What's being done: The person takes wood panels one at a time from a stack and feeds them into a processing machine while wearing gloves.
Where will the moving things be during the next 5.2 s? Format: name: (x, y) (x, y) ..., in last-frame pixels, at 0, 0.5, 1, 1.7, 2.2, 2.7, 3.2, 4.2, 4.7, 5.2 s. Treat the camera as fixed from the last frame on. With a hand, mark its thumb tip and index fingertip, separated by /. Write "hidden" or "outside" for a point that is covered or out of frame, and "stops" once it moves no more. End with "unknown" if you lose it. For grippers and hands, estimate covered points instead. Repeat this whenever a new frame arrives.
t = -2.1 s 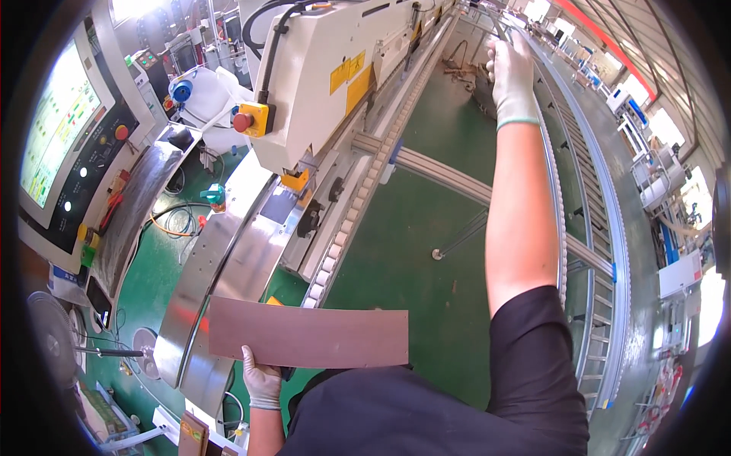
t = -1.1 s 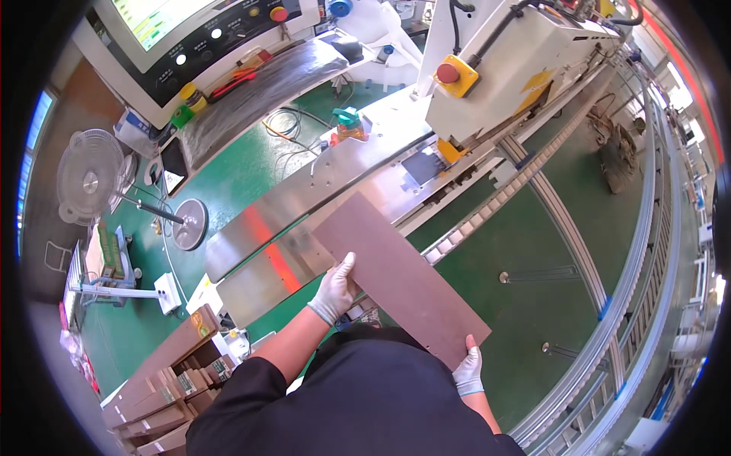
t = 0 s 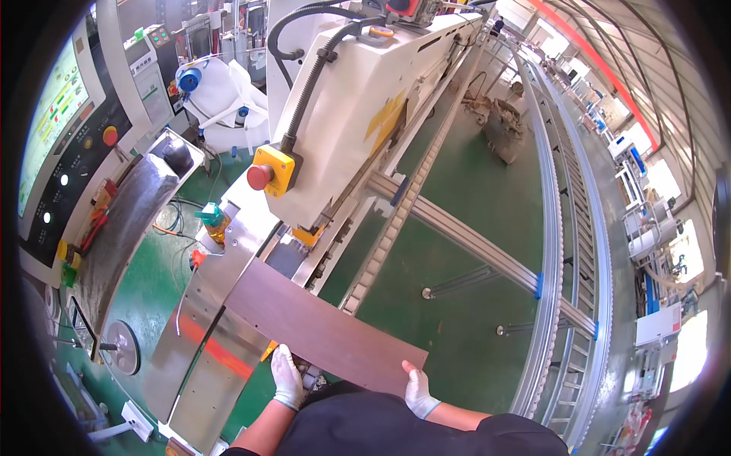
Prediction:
left hand: (281, 344)/(299, 348) (289, 340)/(300, 344) (293, 343)/(297, 345) (295, 334)/(303, 336) (299, 335)/(306, 335) (299, 335)/(306, 332) (295, 332)/(301, 336) stops
right hand: (404, 364)/(402, 361) (410, 358)/(404, 357) (413, 356)/(406, 354) (411, 350)/(404, 346) (412, 347)/(405, 344) (412, 347)/(402, 345) stops

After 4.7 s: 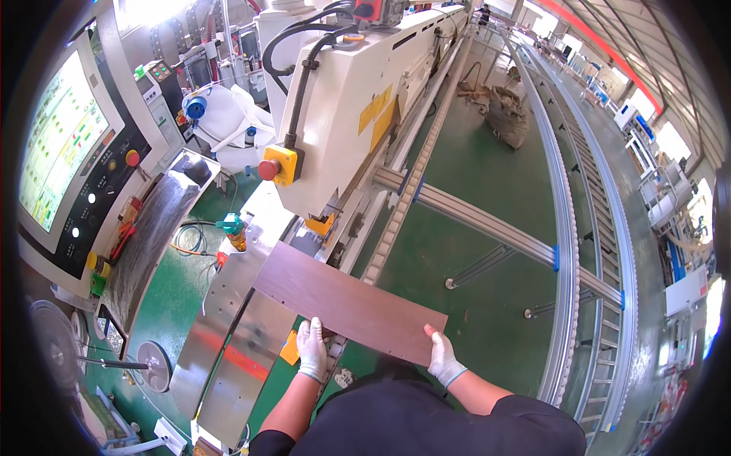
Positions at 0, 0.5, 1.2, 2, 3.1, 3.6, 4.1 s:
brown wood panel: (347, 306) (346, 308) (295, 315) (354, 201) (448, 168) stops
left hand: (315, 319)/(322, 323) (313, 319)/(321, 323) (305, 333)/(319, 333) (338, 267)/(349, 265) (357, 333)/(337, 326) outside outside
right hand: (428, 328)/(422, 327) (428, 328)/(419, 328) (429, 343)/(412, 348) (449, 272)/(431, 276) (392, 309)/(383, 307) (335, 330)/(324, 316) (389, 445)/(375, 444)

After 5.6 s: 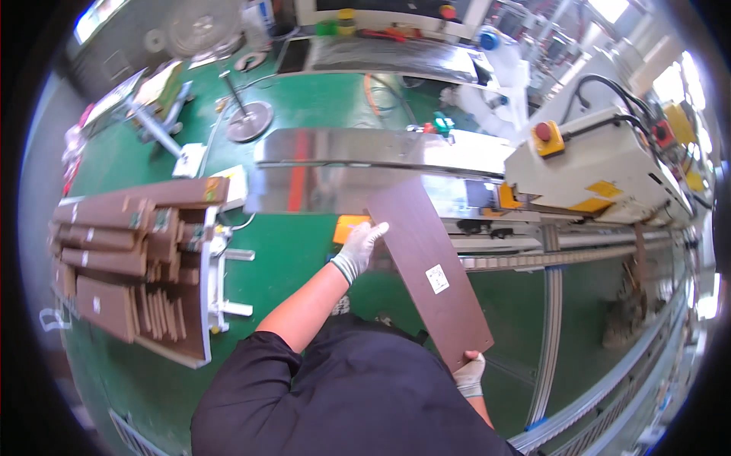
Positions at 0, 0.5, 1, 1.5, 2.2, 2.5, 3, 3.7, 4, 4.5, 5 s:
brown wood panel with white label: (432, 271) (476, 245) (531, 239) (557, 255) hidden hidden hidden hidden (638, 246) (638, 246) hidden
brown wood panel with white label: (105, 308) (105, 308) (105, 308) (105, 308) (105, 308) (106, 306) (132, 311) (243, 261) (376, 264) (465, 249) (525, 235)
left hand: (384, 223)/(389, 225) (437, 238)/(432, 246) (485, 236)/(485, 244) (505, 252)/(498, 251) (207, 298)/(213, 298) (133, 335)/(141, 333) (156, 330)/(160, 320) (236, 266)/(248, 255) (314, 215)/(326, 209) (424, 236)/(423, 252) (465, 233)/(469, 246)
right hand: (469, 354)/(462, 336) (477, 335)/(459, 323) (519, 329)/(506, 318) (554, 324)/(545, 315) (362, 256)/(365, 253) (356, 246)/(361, 242) (334, 253)/(334, 247) (373, 267)/(366, 255) (453, 328)/(446, 317) (458, 337)/(442, 324) (500, 331)/(483, 320)

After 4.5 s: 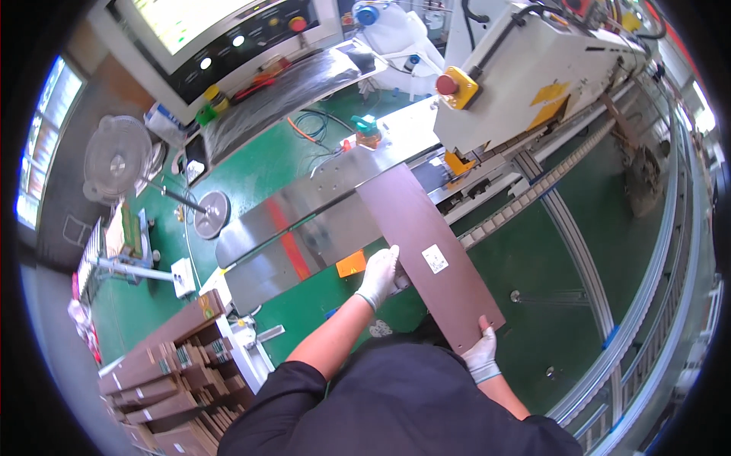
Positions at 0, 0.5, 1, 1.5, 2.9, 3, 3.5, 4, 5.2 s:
brown wood panel with white label: (429, 254) (484, 204) (539, 181) (591, 163) (591, 163) (591, 163) hidden hidden hidden
brown wood panel with white label: (179, 441) hidden hidden hidden (190, 444) (187, 448) (196, 445) (201, 438) (247, 449)
left hand: (397, 247)/(407, 261) (435, 220)/(446, 229) (477, 194)/(484, 201) (458, 247)/(450, 239) (217, 451)/(222, 445) outside/(222, 451) outside outside/(260, 453) outside/(255, 446)
right hand: (484, 315)/(464, 309) (522, 286)/(502, 283) (556, 254)/(540, 249) (546, 252)/(543, 249) (362, 294)/(372, 289) (359, 297)/(370, 293) (326, 314)/(325, 309) (276, 303)/(270, 298) (287, 409)/(273, 402)

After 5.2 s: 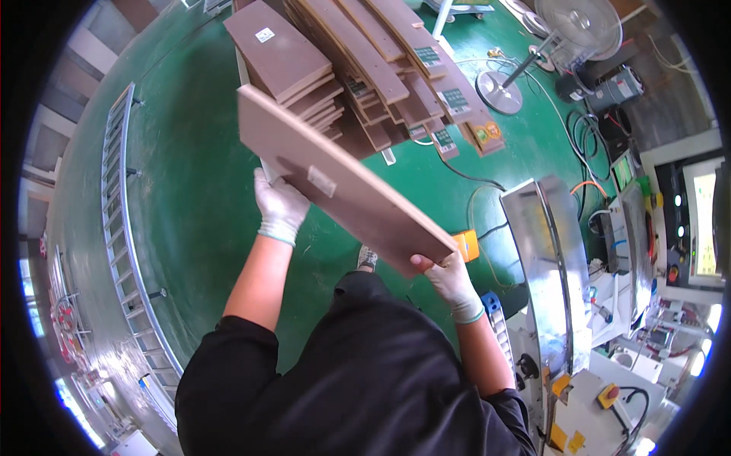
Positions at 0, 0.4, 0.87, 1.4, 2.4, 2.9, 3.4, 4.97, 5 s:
brown wood panel with white label: (337, 188) (405, 278) (527, 318) (505, 378) (528, 409) (512, 430) (527, 452) hidden hidden
brown wood panel with white label: (275, 48) (275, 48) (275, 48) (275, 48) hidden hidden hidden (317, 129) (327, 133)
left hand: (256, 168)/(290, 155) (313, 195)/(346, 205) (505, 248)/(506, 247) (518, 342)/(515, 343) (535, 382)/(525, 386) (528, 401)/(515, 402) (496, 352)/(495, 344) (330, 169)/(338, 165) (338, 174)/(344, 168)
right hand: (411, 258)/(412, 234) (456, 327)/(459, 304) (491, 389)/(502, 376) (416, 411)/(423, 403) (458, 436)/(460, 425) outside (507, 378)/(512, 372) (453, 271)/(448, 254) (439, 262)/(434, 241)

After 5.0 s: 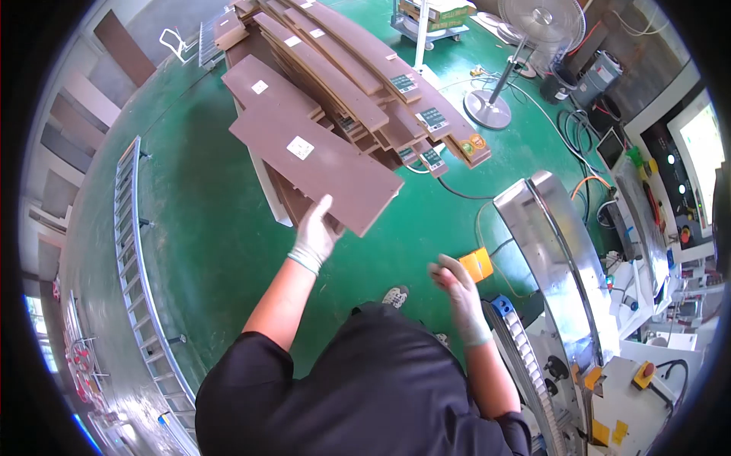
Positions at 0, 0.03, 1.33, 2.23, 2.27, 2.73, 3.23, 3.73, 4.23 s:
brown wood panel with white label: (313, 160) (322, 161) (532, 373) (556, 409) (556, 410) (546, 436) (561, 450) hidden hidden
left hand: (331, 197)/(338, 194) (338, 201)/(344, 196) (546, 330)/(539, 324) (565, 378)/(554, 387) (565, 379)/(554, 387) (566, 407)/(555, 410) (533, 355)/(531, 349) (473, 264)/(468, 261) (271, 123)/(275, 141)
right hand: (457, 278)/(452, 264) (442, 270)/(436, 253) (449, 426)/(459, 413) (496, 449)/(497, 436) (496, 450)/(498, 437) outside (532, 420)/(530, 412) (532, 354)/(534, 349) (538, 339)/(536, 340)

